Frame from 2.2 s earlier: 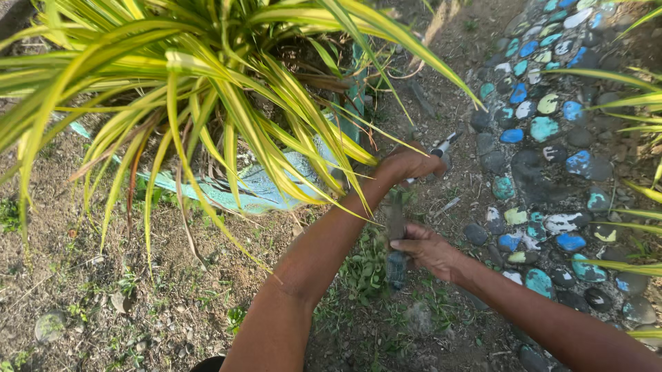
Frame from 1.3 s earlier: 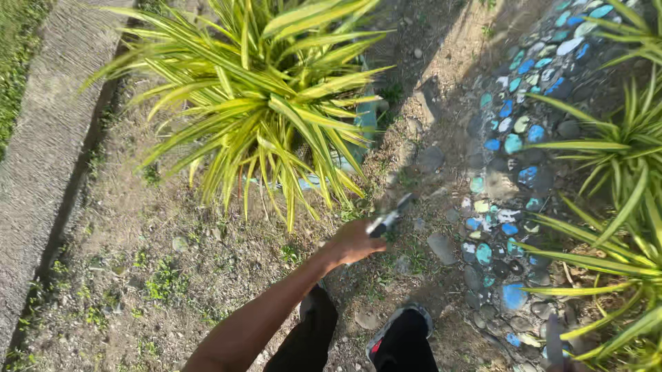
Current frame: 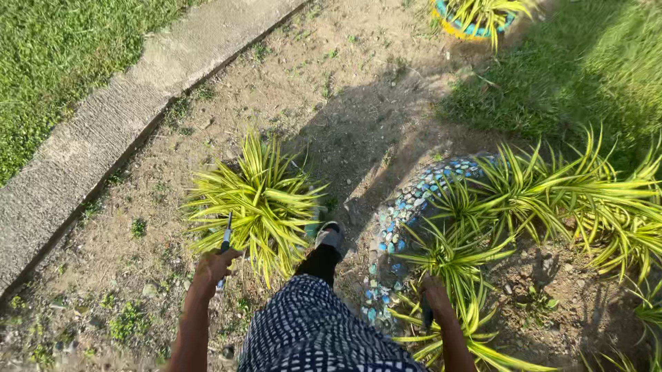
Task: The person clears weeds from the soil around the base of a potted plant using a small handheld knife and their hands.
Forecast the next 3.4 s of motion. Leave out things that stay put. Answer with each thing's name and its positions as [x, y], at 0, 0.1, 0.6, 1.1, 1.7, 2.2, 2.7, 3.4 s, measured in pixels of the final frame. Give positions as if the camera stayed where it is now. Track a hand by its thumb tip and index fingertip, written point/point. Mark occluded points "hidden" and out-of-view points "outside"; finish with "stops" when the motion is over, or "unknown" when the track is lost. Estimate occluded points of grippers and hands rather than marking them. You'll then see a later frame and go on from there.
silver pruning shears: [225, 243] [214, 255] [294, 186] [321, 140] [378, 126] [397, 146] [429, 174] [432, 175]
small knife with teal handle: [426, 308] [432, 323] [421, 278] [411, 240] [394, 226] [390, 191] [405, 190] hidden
long pale leaf with a dried tip: [486, 81] [486, 81] [486, 81] [486, 81] [486, 81] [486, 81] [486, 81] [462, 224]
left hand: [239, 263]/[229, 269] [225, 255]/[223, 257] [297, 197]/[290, 203] [319, 147]/[311, 150] [380, 128]/[366, 135] [398, 146]/[386, 150] [422, 178]/[425, 167] [423, 182]/[431, 171]
right hand: [417, 283]/[417, 280] [425, 286]/[425, 287] [438, 299]/[432, 306] [432, 207]/[425, 216] [414, 218]/[404, 221] [399, 184]/[392, 190] [420, 187]/[413, 193] [474, 226]/[478, 229]

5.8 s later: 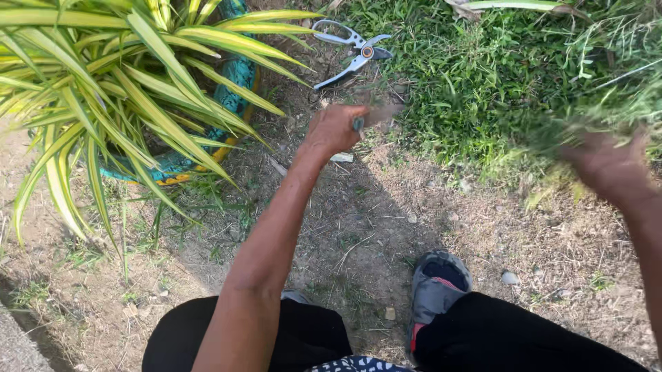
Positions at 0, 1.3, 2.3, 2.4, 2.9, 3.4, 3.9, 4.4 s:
small knife with teal handle: [372, 117] [343, 188] [349, 155] [348, 152] [361, 134] [381, 124] [370, 136] [386, 126]
handful of green weeds: hidden hidden hidden hidden hidden hidden [477, 109] [523, 84]
left hand: [359, 123]/[374, 108] [337, 204]/[336, 185] [347, 178]/[342, 158] [345, 179]/[340, 159] [359, 154]/[353, 140] [378, 149]/[371, 132] [365, 158]/[358, 143] [385, 150]/[375, 128]
right hand: [544, 173]/[531, 168] [409, 136]/[413, 153] [417, 153]/[410, 153] [418, 141]/[420, 143] [498, 110]/[499, 122] [602, 119]/[615, 114] [470, 127]/[466, 119] [527, 107]/[528, 110]

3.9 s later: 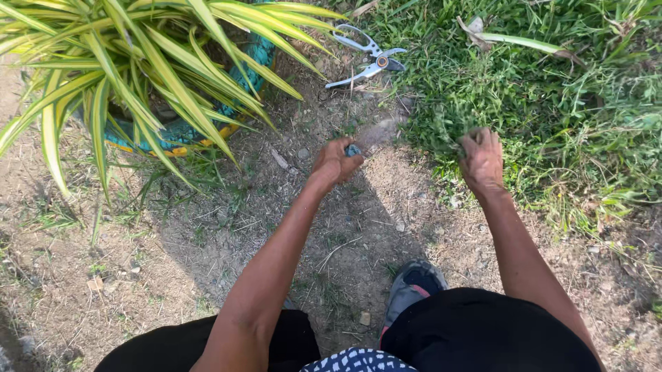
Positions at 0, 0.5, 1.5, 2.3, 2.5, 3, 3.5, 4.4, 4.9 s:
silver pruning shears: [374, 61] [374, 61] [374, 61] [397, 65] [419, 95] [390, 118] stops
small knife with teal handle: [367, 141] [384, 133] [347, 102] [288, 176] [289, 188] [305, 192] [319, 178] [328, 176] [326, 170]
small white and yellow wrapper: [366, 155] [366, 155] [366, 155] [366, 155] [366, 155] [366, 155] [366, 155] [366, 155] [342, 163]
handful of green weeds: [471, 132] [515, 115] [534, 64] hidden hidden hidden hidden hidden hidden
left hand: [359, 161]/[355, 147] [380, 155]/[373, 134] [351, 136]/[334, 109] [281, 199]/[273, 187] [272, 217]/[273, 200] [303, 199]/[303, 187] [315, 186]/[316, 175] [320, 173]/[328, 160] [320, 180]/[323, 166]
right hand: [462, 148]/[459, 140] [517, 137]/[517, 139] [510, 94]/[526, 85] [393, 84]/[398, 81] [400, 101]/[408, 100] [354, 132]/[352, 125] [350, 137]/[351, 134] [353, 136]/[354, 138] [342, 143]/[345, 132]

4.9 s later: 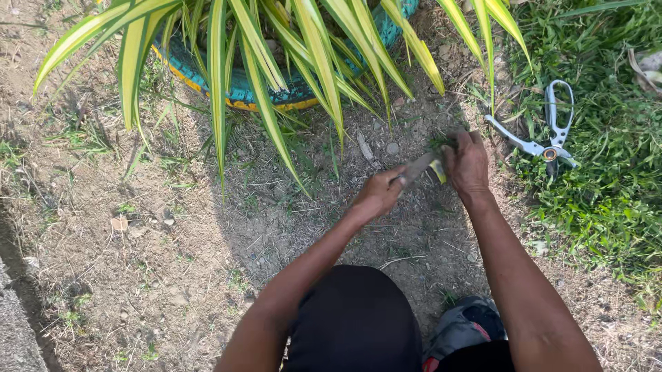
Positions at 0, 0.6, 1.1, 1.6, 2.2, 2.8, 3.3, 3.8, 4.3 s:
small knife with teal handle: [413, 170] [415, 177] [419, 171] [427, 171] [376, 216] [310, 207] [314, 203] [318, 202] [316, 191]
small white and yellow wrapper: [439, 172] [438, 187] stops
thin grass clump: hidden hidden hidden hidden hidden [329, 173] [343, 156] [341, 167] [335, 154]
left hand: [404, 181]/[408, 164] [411, 184]/[413, 167] [407, 183]/[416, 166] [417, 182]/[425, 164] [359, 243]/[368, 212] [307, 219]/[310, 201] [308, 217]/[307, 196] [317, 210]/[314, 191] [309, 200]/[311, 184]
right hand: [444, 147]/[452, 136] [452, 153]/[458, 147] [444, 150]/[451, 146] [450, 153]/[454, 155] [471, 163]/[479, 148] [337, 173]/[335, 157] [344, 157]/[356, 158] [336, 163]/[347, 163] [334, 155]/[334, 160]

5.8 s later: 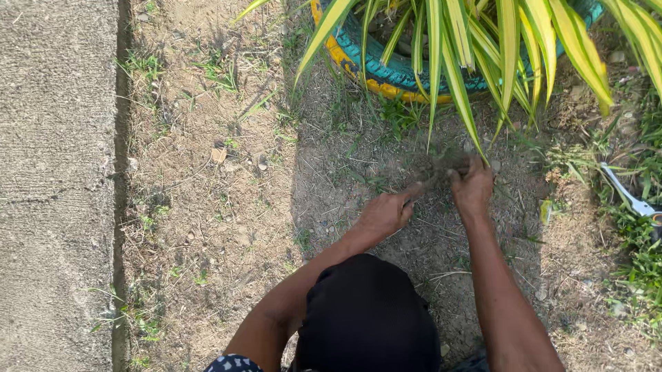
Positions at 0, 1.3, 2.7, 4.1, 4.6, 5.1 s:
small knife with teal handle: [418, 190] [402, 189] [406, 147] [438, 170] [496, 154] [496, 160]
left hand: [411, 203]/[417, 180] [397, 202]/[398, 180] [406, 158]/[401, 146] [431, 182]/[434, 167] [491, 158]/[493, 147] [506, 162]/[499, 154]
right hand: [451, 171]/[459, 157] [418, 133]/[433, 135] [425, 124]/[423, 121] [544, 166]/[551, 152] [534, 142]/[536, 130] [521, 152]/[526, 150]

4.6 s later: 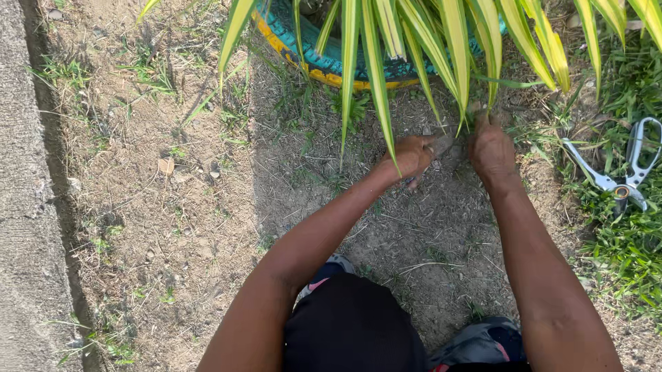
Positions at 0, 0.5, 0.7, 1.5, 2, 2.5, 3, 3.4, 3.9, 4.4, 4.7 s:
small knife with teal handle: [438, 147] [439, 153] [440, 155] [299, 157] [297, 162] [314, 141] [302, 148] [313, 151] [273, 152] [305, 149] [301, 155]
leafy green weed clump: [352, 107] [352, 107] [352, 107] [352, 107] [327, 106] [340, 97] [345, 94] [345, 109] [458, 149] hidden hidden
left hand: [432, 152]/[436, 139] [449, 153]/[444, 144] [436, 158]/[442, 145] [307, 166]/[302, 144] [298, 171]/[296, 149] [315, 143]/[318, 138] [303, 160]/[299, 142] [309, 149]/[309, 140] [271, 168]/[270, 149] [303, 159]/[299, 143] [291, 168]/[297, 155]
right hand: [477, 130]/[478, 117] [466, 140]/[470, 138] [466, 148]/[472, 135] [387, 148]/[404, 126] [325, 98]/[325, 97] [356, 79]/[350, 85] [342, 113]/[344, 102] [338, 127]/[341, 116] [440, 143]/[454, 129] [338, 129]/[336, 116] [327, 129]/[331, 126]

